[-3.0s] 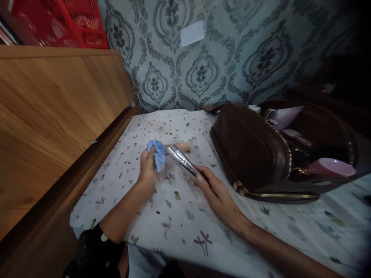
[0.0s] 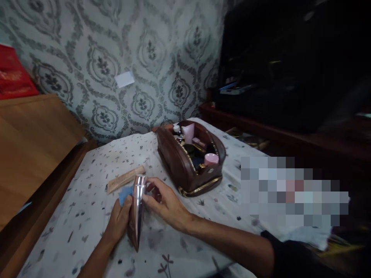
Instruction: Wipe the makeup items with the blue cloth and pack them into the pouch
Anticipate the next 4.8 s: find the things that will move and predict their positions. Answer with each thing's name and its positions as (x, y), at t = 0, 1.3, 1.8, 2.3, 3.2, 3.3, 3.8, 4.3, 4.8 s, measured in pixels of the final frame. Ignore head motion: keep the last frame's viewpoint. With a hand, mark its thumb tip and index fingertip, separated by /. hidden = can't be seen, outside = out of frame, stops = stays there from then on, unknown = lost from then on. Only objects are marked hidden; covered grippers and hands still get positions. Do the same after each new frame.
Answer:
blue cloth: (126, 195) hidden hidden (153, 189) stops
shiny metallic cosmetic tube: (137, 211) (228, 210) (244, 181) (259, 153) (203, 130) (203, 128) (202, 126) (190, 142) (191, 145)
right hand: (141, 197)/(140, 185) (235, 227)/(220, 194) unknown

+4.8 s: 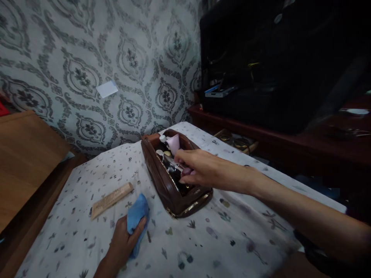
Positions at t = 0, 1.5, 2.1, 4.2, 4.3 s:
blue cloth: (137, 216) (138, 217) (138, 216) (105, 194) (106, 199)
beige cosmetic tube: (112, 199) (112, 199) (112, 199) (118, 191) (120, 194)
left hand: (145, 218)/(134, 234) (145, 219)/(134, 234) (144, 219)/(134, 236) (117, 198)/(113, 197) (121, 200)/(118, 201)
right hand: (183, 177)/(177, 170) (176, 171)/(180, 174) (173, 168)/(174, 168) (122, 210)/(124, 207) (123, 208)/(124, 200)

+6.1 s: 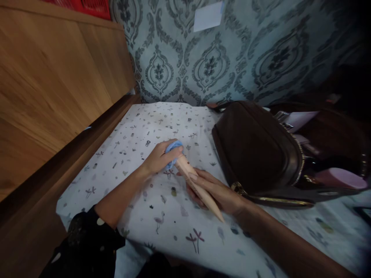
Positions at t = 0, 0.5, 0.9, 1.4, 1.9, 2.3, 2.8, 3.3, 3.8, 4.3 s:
blue cloth: (173, 149) (168, 142) (161, 138) (162, 138) (160, 137) (162, 138) (164, 138) (167, 146) (168, 147) (163, 143)
beige cosmetic tube: (197, 184) (197, 177) (187, 170) (184, 164) (187, 171) (185, 167) (188, 168) (186, 169) (197, 172) (185, 166)
left hand: (185, 147)/(173, 155) (176, 139)/(171, 148) (169, 134)/(161, 144) (169, 135)/(163, 144) (167, 134)/(162, 142) (170, 135)/(164, 144) (166, 137)/(167, 141) (171, 141)/(171, 143) (172, 148)/(179, 141) (169, 137)/(166, 145)
right hand: (187, 172)/(181, 176) (201, 174)/(180, 169) (197, 162)/(183, 176) (183, 176)/(185, 163) (192, 164)/(182, 170) (185, 184)/(184, 162) (193, 181)/(181, 170) (185, 182)/(182, 168) (198, 173)/(195, 178) (189, 175)/(181, 166)

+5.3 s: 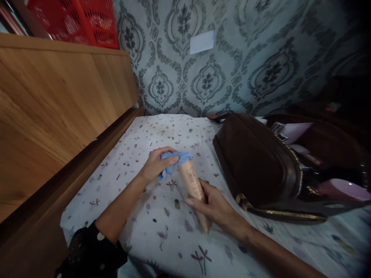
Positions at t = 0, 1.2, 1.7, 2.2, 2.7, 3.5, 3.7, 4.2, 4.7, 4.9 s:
blue cloth: (173, 161) (170, 170) (181, 170) (180, 175) (189, 183) (151, 179) (151, 179) (150, 179) (170, 185) (195, 187)
beige cosmetic tube: (193, 188) (199, 198) (195, 192) (173, 190) (152, 188) (169, 189) (164, 190) (166, 191) (179, 190) (159, 186)
left hand: (179, 155)/(178, 156) (177, 151)/(175, 167) (204, 174)/(199, 180) (186, 181)/(174, 183) (188, 178)/(189, 178) (152, 177)/(155, 177) (181, 187)/(182, 180) (154, 195)/(156, 180) (175, 195)/(174, 174) (204, 206)/(198, 178)
right hand: (183, 196)/(184, 190) (192, 200)/(178, 190) (190, 191)/(183, 194) (190, 183)/(186, 175) (187, 190)/(188, 183) (185, 196)/(181, 180) (184, 196)/(183, 184) (184, 194)/(187, 189) (187, 189)/(184, 180) (189, 190)/(185, 183)

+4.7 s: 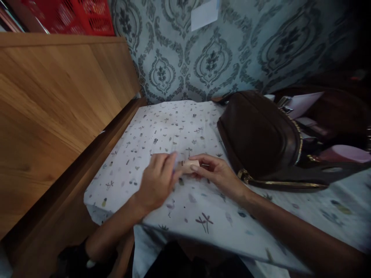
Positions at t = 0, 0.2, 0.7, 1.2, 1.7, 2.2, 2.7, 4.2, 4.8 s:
blue cloth: (175, 163) (198, 165) (164, 154) (157, 147) (194, 157) (170, 145) (183, 153) (177, 157) (176, 157)
beige cosmetic tube: (183, 168) (165, 165) (179, 161) (178, 158) (202, 160) (183, 157) (190, 156) (190, 158) (192, 155)
left hand: (180, 171)/(179, 153) (207, 181)/(201, 156) (168, 158)/(163, 154) (160, 141)/(157, 148) (199, 165)/(192, 154) (171, 142)/(168, 147) (189, 163)/(184, 150) (183, 163)/(179, 153) (184, 162)/(175, 155)
right hand: (191, 166)/(188, 160) (192, 167)/(189, 162) (192, 158)/(194, 163) (193, 159)/(198, 159) (197, 157)/(199, 157) (195, 163)/(195, 152) (197, 159)/(200, 154) (204, 148)/(208, 161) (207, 150)/(204, 152)

